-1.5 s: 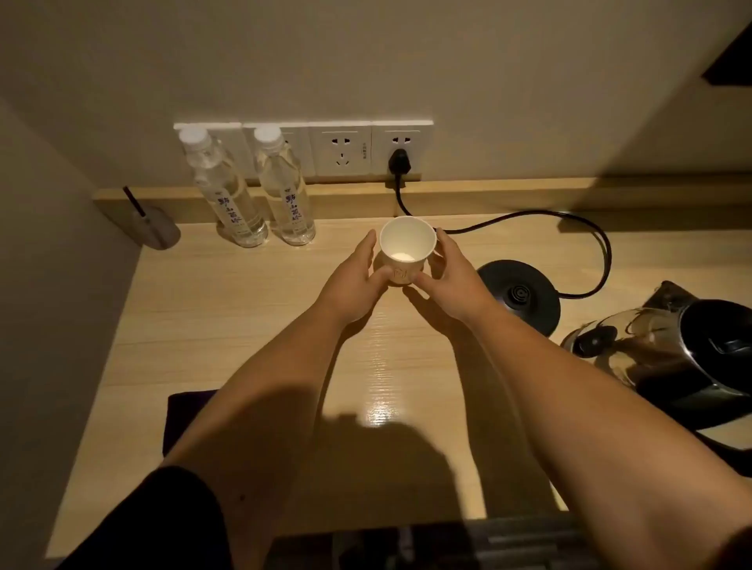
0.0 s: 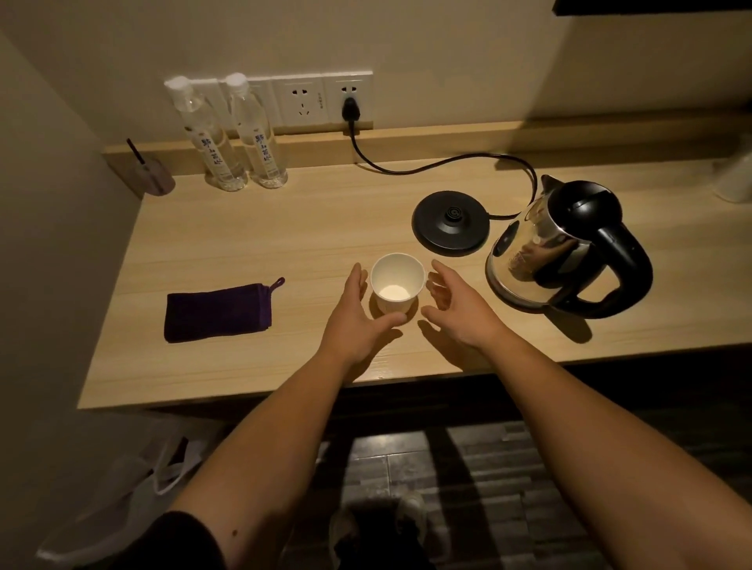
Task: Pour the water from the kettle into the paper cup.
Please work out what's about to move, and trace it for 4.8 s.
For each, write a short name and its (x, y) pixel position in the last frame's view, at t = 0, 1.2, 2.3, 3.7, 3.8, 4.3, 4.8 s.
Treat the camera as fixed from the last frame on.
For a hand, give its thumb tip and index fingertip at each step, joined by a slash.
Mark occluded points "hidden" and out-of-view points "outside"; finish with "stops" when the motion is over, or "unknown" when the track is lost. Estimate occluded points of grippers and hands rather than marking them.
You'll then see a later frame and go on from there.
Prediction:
steel kettle with black handle: (564, 249) (547, 247) (507, 258) (509, 246) (511, 247) (518, 246) (521, 244)
left hand: (405, 317)/(358, 264) (419, 311)/(392, 270) (413, 310)/(384, 271) stops
right hand: (419, 308)/(431, 259) (594, 263)/(609, 250) (487, 229)/(492, 203) (467, 224)/(471, 195) (466, 225)/(471, 196) (466, 225)/(468, 189) (467, 220)/(468, 186)

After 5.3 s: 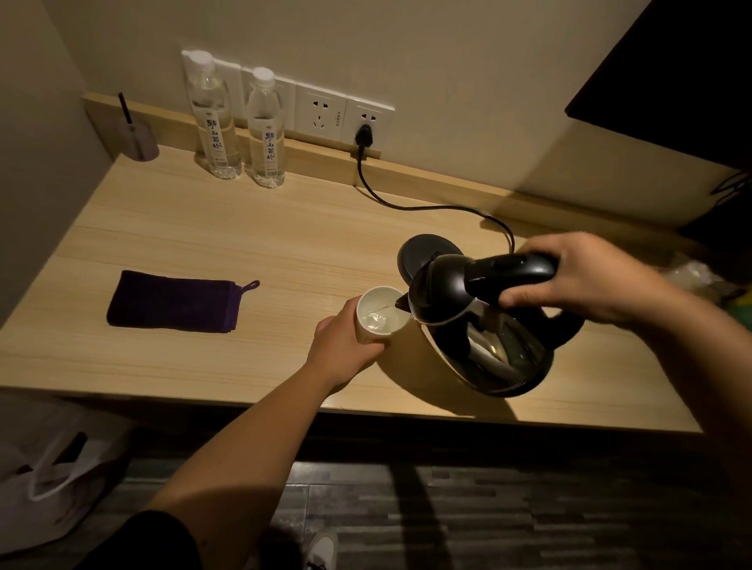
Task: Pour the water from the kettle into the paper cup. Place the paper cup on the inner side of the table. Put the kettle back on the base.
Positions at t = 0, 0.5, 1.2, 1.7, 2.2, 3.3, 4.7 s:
white paper cup: (382, 314) (380, 315) (376, 315) (382, 315) (349, 228) (341, 192) (341, 192)
steel kettle with black handle: (482, 320) (529, 333) (548, 323) (548, 323) (548, 323) (548, 323) (541, 321)
left hand: (385, 344)/(368, 298) (393, 346)/(370, 299) (389, 348)/(372, 303) (391, 340)/(365, 285) (351, 249)/(342, 207) (331, 250)/(319, 226) (361, 307)/(344, 276)
right hand: (501, 301)/(505, 275) (577, 354)/(596, 340) (586, 362)/(628, 336) (388, 349)/(410, 298) (340, 248)/(358, 213) (372, 227)/(394, 195) (587, 348)/(604, 344)

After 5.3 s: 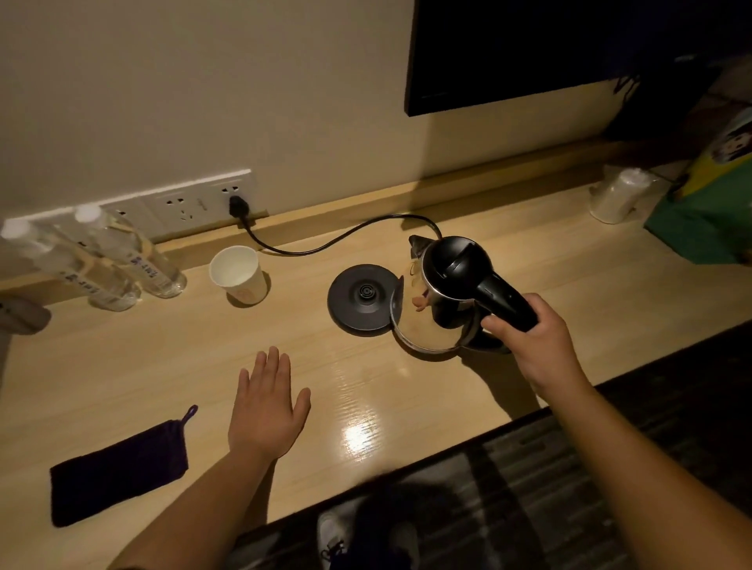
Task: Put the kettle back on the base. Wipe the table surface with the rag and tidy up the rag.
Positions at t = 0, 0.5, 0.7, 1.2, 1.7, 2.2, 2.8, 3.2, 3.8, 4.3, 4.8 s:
steel kettle with black handle: (447, 295) (385, 268) (379, 269) (375, 272) (374, 269) (380, 275) stops
purple rag: (120, 471) (120, 471) (120, 471) (120, 471) (120, 471) (120, 471) (120, 471) (120, 471) (112, 473) (147, 496) (116, 444)
left hand: (304, 385)/(281, 353) (303, 384)/(280, 351) (303, 385)/(280, 352) (302, 386)/(279, 351) (303, 385)/(280, 352) (303, 383)/(277, 352) (178, 451)/(128, 428) outside outside outside outside
right hand: (484, 318)/(497, 303) (411, 280)/(422, 266) (403, 277)/(415, 261) (396, 280)/(408, 264) (401, 282)/(419, 244) (360, 333)/(370, 278) (242, 425)/(245, 365) (113, 508)/(128, 438) (60, 541)/(64, 476) outside/(99, 515) (60, 446)/(52, 452)

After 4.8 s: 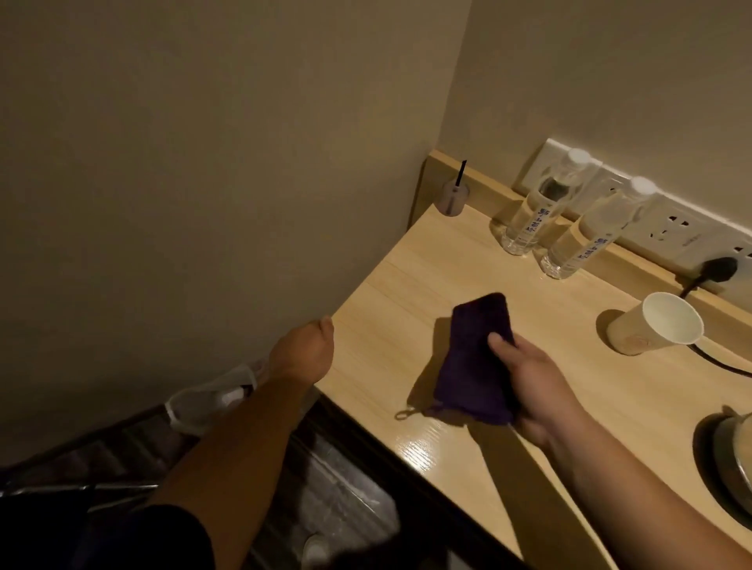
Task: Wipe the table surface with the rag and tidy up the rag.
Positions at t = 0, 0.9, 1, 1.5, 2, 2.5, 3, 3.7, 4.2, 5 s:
purple rag: (476, 360) (385, 450) (376, 476) (483, 241) (473, 437) (546, 401) (532, 326) outside (606, 380) outside
left hand: (324, 312)/(325, 343) (324, 311)/(321, 337) (326, 312)/(321, 341) (322, 311)/(316, 336) (325, 312)/(316, 332) (325, 311)/(317, 337) (324, 311)/(317, 335) (396, 352)/(374, 318) (393, 352)/(375, 320) (407, 376)/(392, 354)
right hand: (485, 338)/(470, 333) (371, 482)/(351, 440) (373, 489)/(360, 452) (487, 263)/(487, 239) (459, 472)/(451, 430) (569, 381)/(541, 374) (523, 344)/(520, 316) outside/(578, 558) (602, 401)/(602, 366) outside

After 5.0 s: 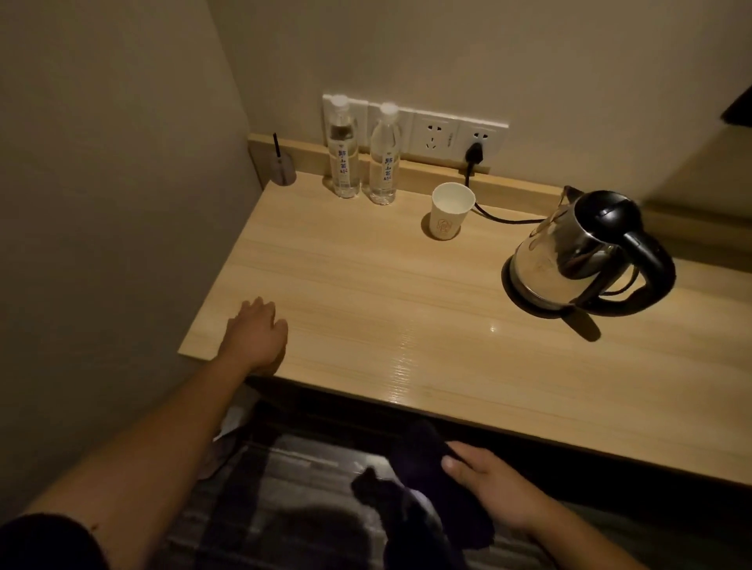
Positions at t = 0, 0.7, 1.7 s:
purple rag: (441, 484) (378, 348) (315, 308)
left hand: (281, 318)/(269, 310) (336, 335)/(340, 324) (264, 336)/(285, 302)
right hand: (440, 459)/(424, 460) (391, 344)/(385, 325) (330, 354)/(343, 325)

